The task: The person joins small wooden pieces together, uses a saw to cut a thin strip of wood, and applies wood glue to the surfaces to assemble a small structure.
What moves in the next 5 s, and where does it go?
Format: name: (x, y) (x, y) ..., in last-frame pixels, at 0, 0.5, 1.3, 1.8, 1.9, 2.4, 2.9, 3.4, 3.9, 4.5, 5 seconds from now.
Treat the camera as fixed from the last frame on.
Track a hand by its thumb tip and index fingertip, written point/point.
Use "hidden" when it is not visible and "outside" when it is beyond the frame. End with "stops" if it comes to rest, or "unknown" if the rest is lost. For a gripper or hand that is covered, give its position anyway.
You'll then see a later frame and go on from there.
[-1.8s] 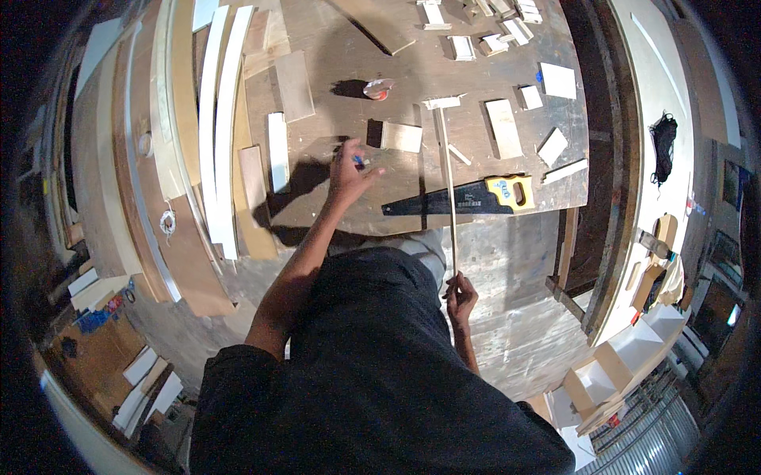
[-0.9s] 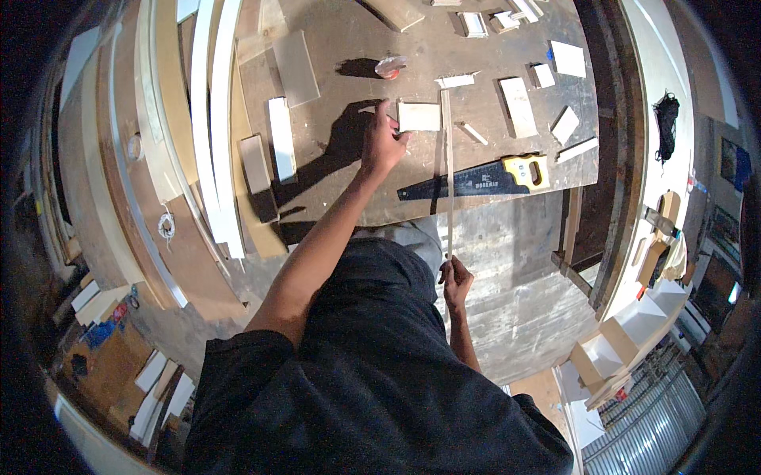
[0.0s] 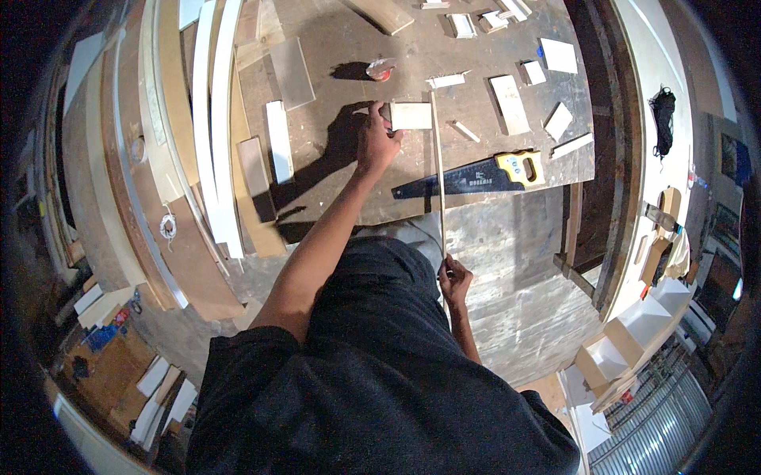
long thin wooden strip: (440, 180) (439, 183) (437, 181) (440, 182) (440, 182) (440, 182) (440, 184) (440, 183) (440, 183) (461, 186) (495, 188)
left hand: (404, 132)/(383, 105) (404, 132)/(384, 105) (406, 131)/(387, 106) (407, 129)/(386, 104) (408, 130)/(386, 105) (407, 131)/(388, 108) (408, 130)/(389, 109) (409, 130)/(391, 109) (408, 131)/(390, 109) (443, 135)/(439, 128) (487, 145)/(485, 146)
right hand: (443, 261)/(441, 261) (441, 263)/(438, 262) (439, 265)/(436, 268) (437, 268)/(437, 261) (437, 268)/(438, 262) (440, 264)/(436, 271) (439, 266)/(437, 272) (437, 269)/(438, 263) (437, 269)/(437, 264) (461, 276)/(457, 272) (515, 282)/(510, 283)

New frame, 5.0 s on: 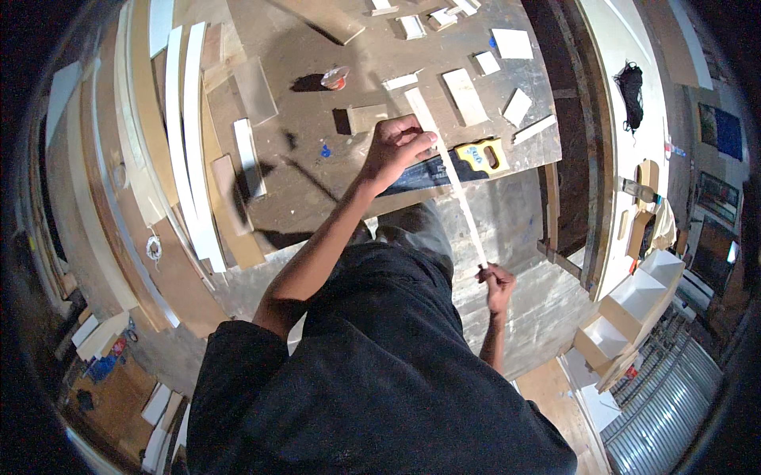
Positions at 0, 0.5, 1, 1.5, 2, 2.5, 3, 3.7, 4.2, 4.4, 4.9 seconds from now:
long thin wooden strip: (453, 178) (534, 155) (560, 151) (603, 90) (578, 104) (565, 101) (602, 120) (582, 130) (581, 118) (580, 107) (562, 72)
yellow-handled hand saw: (454, 166) (454, 166) (454, 166) (454, 166) (454, 166) (445, 165) (499, 174) (652, 187) (612, 136) (612, 125) (598, 119)
left hand: (434, 136)/(433, 138) (495, 157)/(492, 157) (506, 170)/(493, 176) (488, 180)/(477, 187) (474, 196)/(463, 200) (463, 203)/(451, 211) (498, 210)/(485, 214) (533, 142)/(528, 141) (540, 143)/(534, 144) (545, 145)/(538, 146) (574, 140)/(573, 140)
right hand: (487, 269)/(483, 270) (611, 177)/(608, 181) (624, 132)/(625, 132) (518, 140)/(531, 132) (489, 120)/(504, 111) (487, 151)/(496, 141) (547, 176)/(548, 167) (640, 216)/(639, 215) (614, 160)/(617, 166) (614, 154)/(617, 163) (596, 149)/(604, 148)

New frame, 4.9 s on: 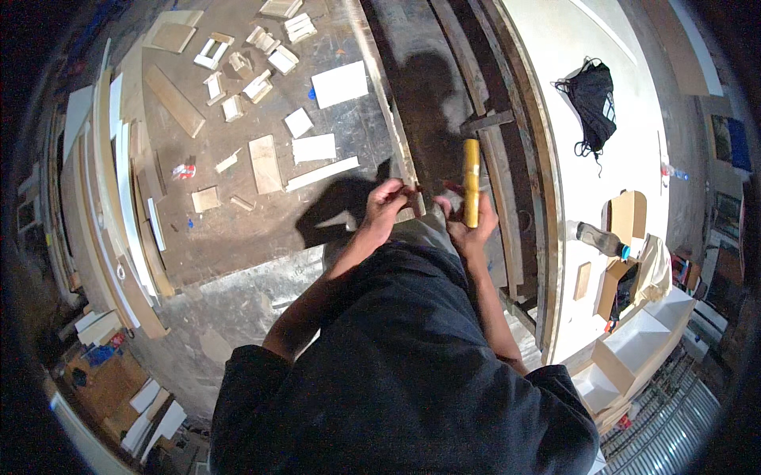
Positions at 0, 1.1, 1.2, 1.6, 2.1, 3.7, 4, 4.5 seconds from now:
long thin wooden strip: (383, 101) (344, 217) (363, 211) (347, 203) (350, 201) stops
yellow-handled hand saw: (471, 148) (477, 145) (498, 144) (482, 193) (439, 205) (429, 208) (429, 209) (428, 196)
left hand: (409, 190)/(413, 189) (427, 209)/(418, 199) (418, 201)/(413, 191) (405, 188)/(402, 185) (388, 194)/(396, 184) (407, 163)/(389, 144) stops
right hand: (441, 199)/(464, 194) (486, 191)/(497, 187) (496, 189)/(507, 195) (480, 231)/(486, 239) (446, 250)/(453, 246) (444, 261)/(451, 254) (443, 266)/(450, 254) (442, 236)/(447, 231)

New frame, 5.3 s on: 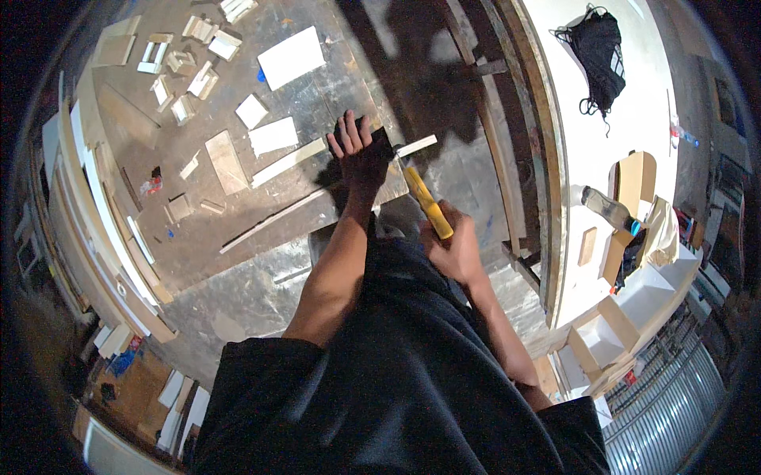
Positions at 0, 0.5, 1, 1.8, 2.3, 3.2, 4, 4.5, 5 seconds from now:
yellow-handled hand saw: (409, 172) (399, 163) (419, 174) (423, 178) (411, 162) (412, 174) (400, 161) (403, 161) (408, 162)
right hand: (422, 225)/(429, 220) (413, 211)/(424, 196) (435, 226)/(438, 214) (444, 223)/(447, 212) (428, 216)/(435, 205) (427, 220)/(436, 202) (417, 200)/(423, 187) (416, 215)/(420, 205) (420, 217)/(423, 205)

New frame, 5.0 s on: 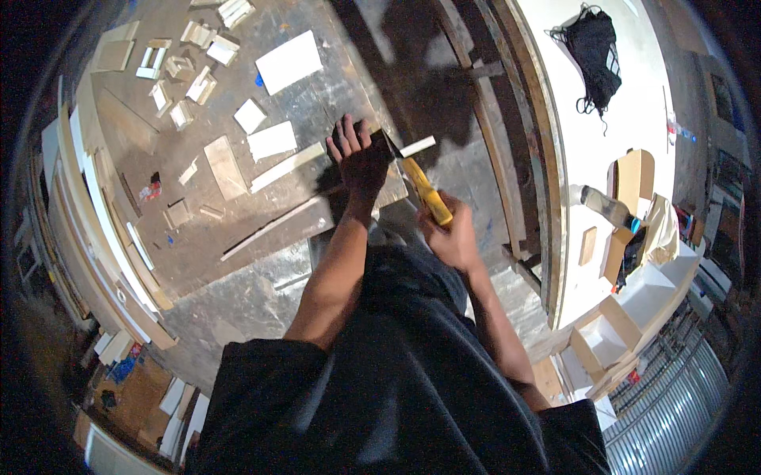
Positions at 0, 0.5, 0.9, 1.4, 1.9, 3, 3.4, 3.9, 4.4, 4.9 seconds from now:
yellow-handled hand saw: (409, 166) (405, 161) (411, 170) (413, 172) (417, 172) (414, 175) (423, 179) (419, 178) (411, 180) (412, 179)
left hand: (383, 145)/(363, 122) (384, 144)/(365, 124) (383, 141)/(364, 121) (384, 142)/(366, 123) (382, 143)/(365, 123) (385, 142)/(365, 124) (385, 140)/(365, 121) (380, 143)/(363, 124) (381, 144)/(361, 123) (372, 131)/(352, 116)
right hand: (421, 220)/(425, 209) (421, 216)/(425, 204) (425, 221)/(429, 214) (429, 222)/(430, 213) (431, 228)/(433, 222) (423, 227)/(428, 220) (437, 232)/(446, 219) (429, 234)/(437, 225) (425, 230)/(431, 221) (424, 233)/(431, 230)

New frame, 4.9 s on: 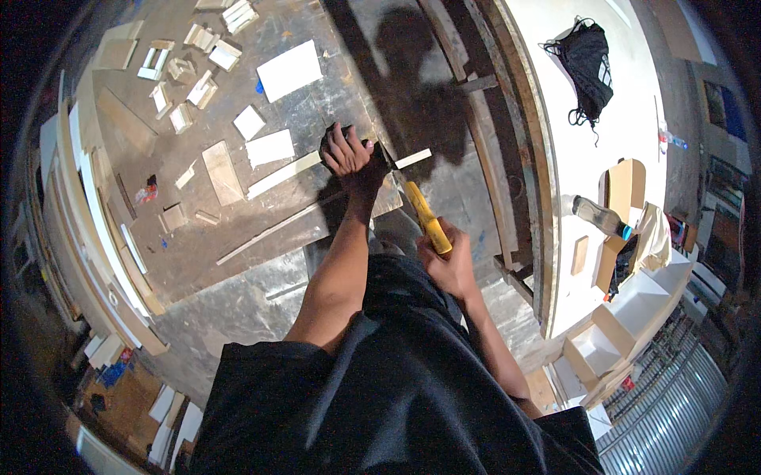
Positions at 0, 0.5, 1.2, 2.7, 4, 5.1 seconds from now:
long thin wooden strip: (321, 202) (324, 203) (323, 207) (306, 217) (288, 192) (288, 192)
yellow-handled hand saw: (410, 189) (411, 177) (412, 188) (405, 143) (426, 157) (313, 91)
short wooden stick: hidden hidden hidden (409, 163) (395, 214) (194, 257)
left hand: (371, 142)/(351, 126) (375, 144)/(355, 129) (374, 140)/(355, 125) (370, 145)/(353, 128) (386, 222)/(384, 215) (197, 270)/(198, 270)
right hand: (420, 242)/(428, 239) (424, 225)/(430, 221) (426, 236)/(429, 234) (417, 157)/(419, 161) (399, 209)/(418, 207) (324, 156)/(331, 141)

